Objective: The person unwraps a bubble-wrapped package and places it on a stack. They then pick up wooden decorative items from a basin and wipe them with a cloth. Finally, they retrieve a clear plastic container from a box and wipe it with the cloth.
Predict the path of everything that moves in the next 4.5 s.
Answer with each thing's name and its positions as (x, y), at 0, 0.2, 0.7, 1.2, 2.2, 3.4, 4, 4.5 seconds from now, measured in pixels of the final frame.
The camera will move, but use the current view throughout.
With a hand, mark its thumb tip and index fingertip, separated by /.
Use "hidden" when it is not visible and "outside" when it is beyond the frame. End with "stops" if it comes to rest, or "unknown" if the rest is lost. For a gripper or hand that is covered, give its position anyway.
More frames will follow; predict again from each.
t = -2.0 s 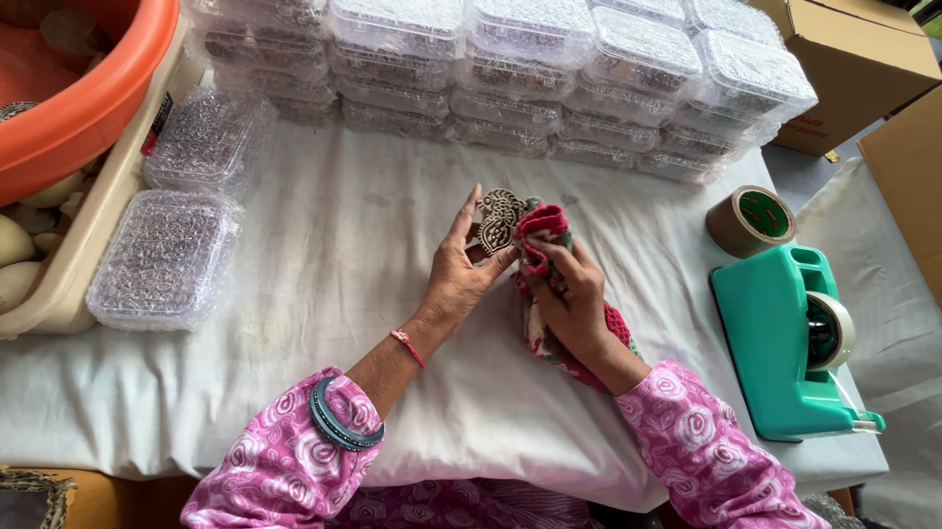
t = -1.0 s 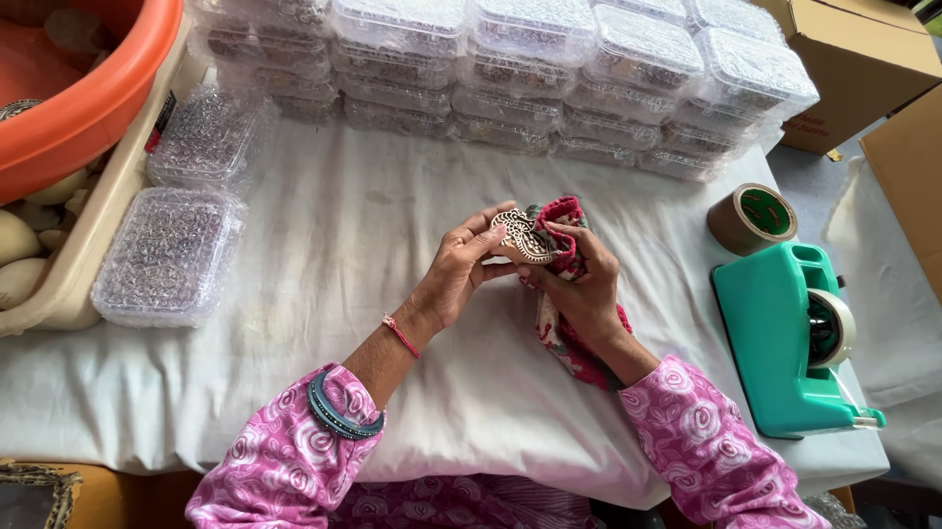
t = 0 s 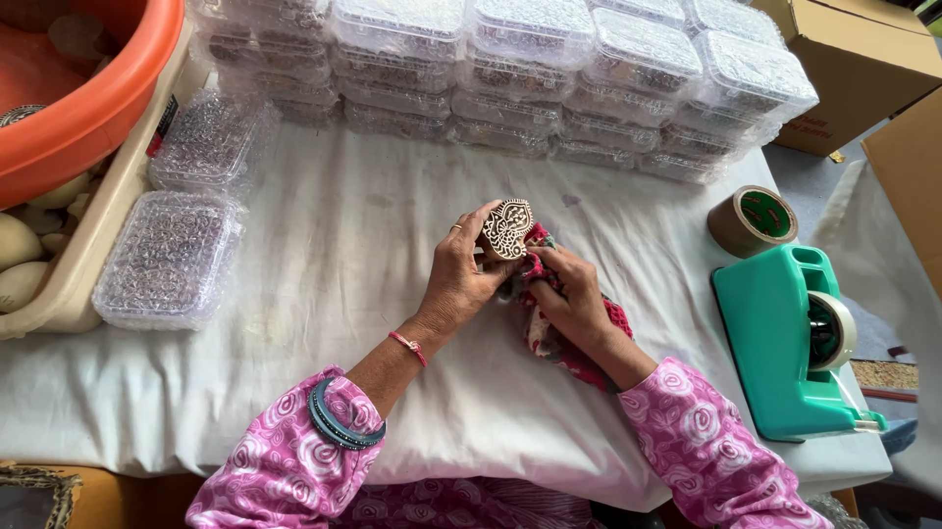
carved wooden printing block: (506, 231) (506, 231) (514, 230) (515, 254) (516, 251) (504, 229) (507, 232) (506, 242)
red and green knitted cloth: (545, 301) (559, 290) (540, 280) (549, 275) (554, 272) (551, 270) (572, 269) (552, 271)
left hand: (522, 261)/(503, 200) (519, 264)/(504, 201) (515, 270)/(506, 210) (520, 282)/(512, 217) (520, 282)/(513, 218) (515, 245)/(512, 224) (509, 240)/(508, 230) (529, 269)/(508, 231)
right hand: (535, 282)/(527, 252) (564, 264)/(556, 245) (537, 290)/(519, 257) (546, 275)/(529, 242) (550, 269)/(537, 233) (541, 282)/(533, 241) (569, 244)/(570, 219) (550, 268)/(542, 236)

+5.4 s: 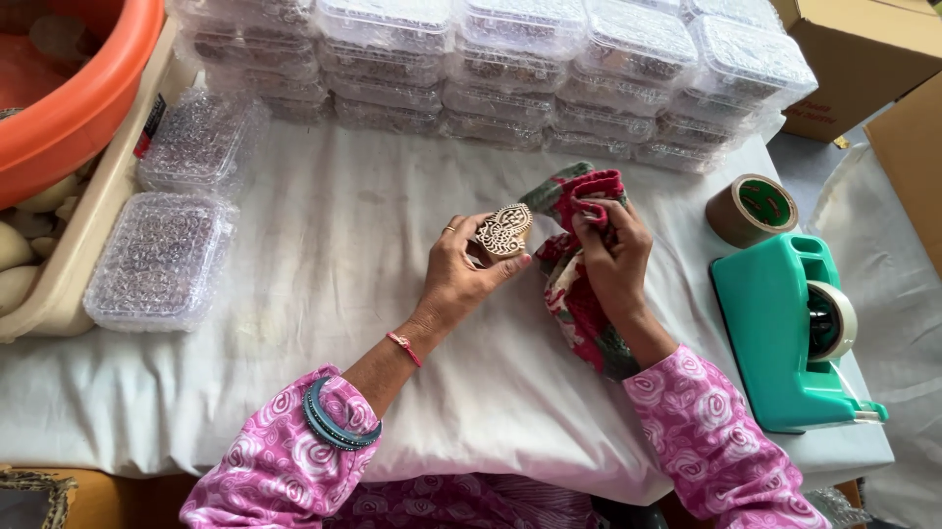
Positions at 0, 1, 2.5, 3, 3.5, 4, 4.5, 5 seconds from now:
carved wooden printing block: (502, 232) (530, 265) (478, 225) (515, 251) (496, 250) (480, 240) (503, 268) (476, 253)
red and green knitted cloth: (574, 264) (565, 302) (530, 271) (552, 283) (532, 279) (527, 280) (536, 287) (521, 284)
left hand: (527, 260)/(497, 219) (540, 300)/(526, 224) (473, 225)/(486, 213) (502, 249)/(518, 225) (492, 239)/(505, 228) (474, 228)/(483, 206) (503, 242)/(521, 256) (467, 230)/(488, 236)
right hand: (576, 221)/(575, 206) (547, 235)/(540, 230) (518, 266)/(509, 229) (553, 239)/(544, 211) (531, 251)/(522, 226) (516, 263)/(507, 233) (533, 252)/(520, 232) (516, 291)/(492, 254)

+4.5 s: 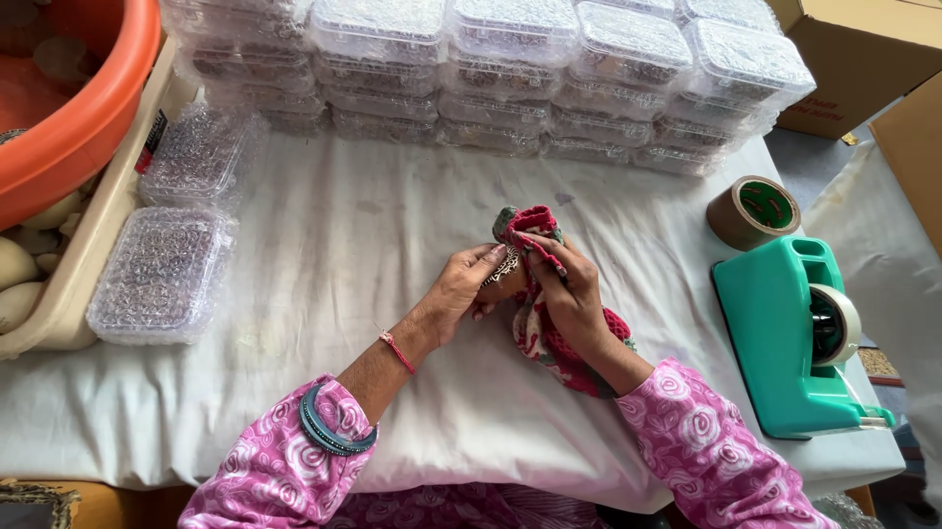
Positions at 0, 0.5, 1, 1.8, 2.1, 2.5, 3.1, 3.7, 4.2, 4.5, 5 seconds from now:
carved wooden printing block: (503, 272) (476, 258) (484, 261) (496, 267) (486, 268) (490, 273) (494, 269) (458, 254) (478, 251) (490, 249) (508, 249)
red and green knitted cloth: (536, 291) (520, 289) (509, 293) (546, 280) (528, 287) (526, 285) (536, 288) (513, 288) (508, 287) (549, 268) (508, 281)
left hand: (502, 246)/(521, 260) (467, 234)/(488, 240) (469, 245)/(487, 243) (487, 243)/(505, 261) (481, 239)/(502, 251) (489, 245)/(503, 261) (492, 243)/(506, 259) (441, 224)/(479, 248) (463, 233)/(497, 251) (504, 253)/(498, 227) (506, 276)/(489, 248)
right hand: (533, 257)/(519, 236) (516, 295)/(491, 259) (512, 327)/(477, 292) (544, 265)/(537, 239) (522, 293)/(506, 254) (521, 286)/(506, 253) (528, 259)/(523, 235) (508, 311)/(485, 283) (506, 324)/(489, 299) (552, 261)/(542, 234) (524, 312)/(496, 281)

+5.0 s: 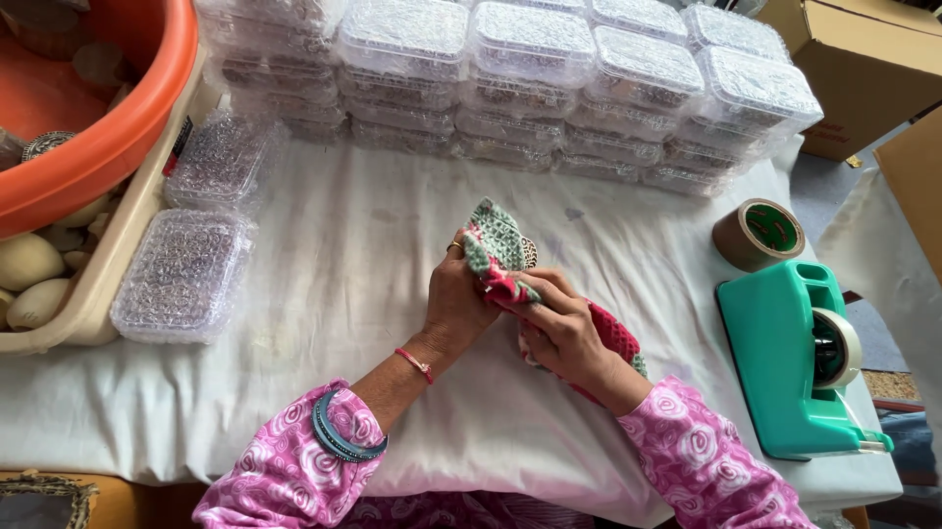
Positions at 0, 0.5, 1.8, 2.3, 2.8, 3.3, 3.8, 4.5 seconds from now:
carved wooden printing block: (518, 254) (526, 254) (493, 257) (485, 272) (494, 268) (484, 287) (493, 288) (481, 262)
red and green knitted cloth: (518, 287) (521, 286) (547, 290) (527, 294) (523, 300) (541, 291) (541, 302) (536, 304)
left hand: (516, 281)/(500, 253) (514, 283)/(506, 256) (501, 257)/(493, 219) (474, 246)/(491, 260) (475, 253)/(493, 258) (479, 253)/(503, 259) (481, 253)/(508, 256) (468, 238)/(483, 244)
right hand: (534, 318)/(506, 287) (530, 317)/(520, 299) (540, 302)/(534, 286) (519, 315)/(498, 283) (509, 329)/(496, 298) (541, 300)/(524, 270) (536, 295)/(525, 263) (512, 304)/(508, 284)

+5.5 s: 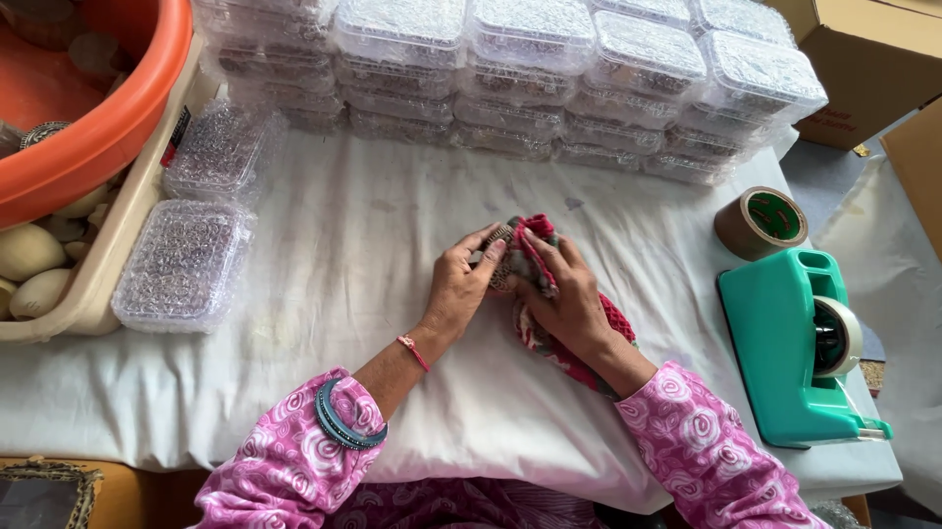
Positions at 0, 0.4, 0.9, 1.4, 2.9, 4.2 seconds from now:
carved wooden printing block: (497, 253) (519, 261) (515, 268) (502, 274) (505, 265) (518, 249)
red and green knitted cloth: (548, 297) (562, 302) (563, 308) (563, 309) (568, 308) (574, 322)
left hand: (501, 246)/(507, 225) (539, 302)/(522, 219) (526, 300)/(523, 224) (524, 302)/(522, 226) (527, 298)/(523, 224) (513, 264)/(508, 235)
right hand: (516, 281)/(526, 231) (549, 249)/(552, 230) (548, 274)/(530, 245) (531, 302)/(513, 265) (548, 288)/(527, 262) (556, 252)/(546, 227)

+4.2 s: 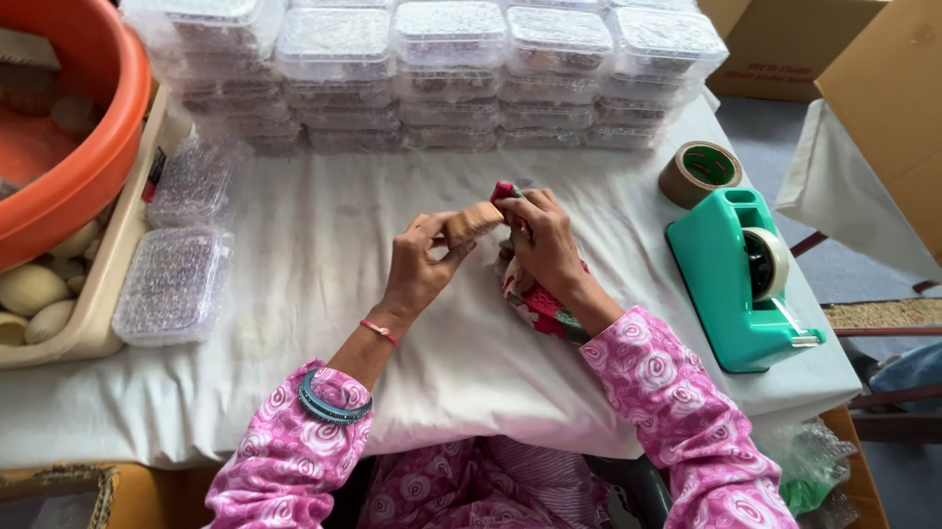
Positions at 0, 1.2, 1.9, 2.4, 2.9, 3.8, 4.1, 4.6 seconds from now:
carved wooden printing block: (473, 223) (473, 243) (574, 202) (575, 210) stops
red and green knitted cloth: (536, 287) (493, 304) (512, 279) (497, 276) (487, 273) (469, 273) stops
left hand: (471, 239)/(463, 213) (436, 212)/(451, 197) (465, 285)/(469, 258) (450, 286)/(452, 268) (444, 271)/(443, 251) (2, 118)/(6, 106) (75, 163)/(70, 165) outside
right hand: (512, 224)/(498, 201) (478, 274)/(463, 208) (557, 211)/(583, 186) (575, 179)/(574, 171) (484, 276)/(454, 242) (453, 308)/(436, 274) (451, 307)/(435, 274) (459, 303)/(442, 268)

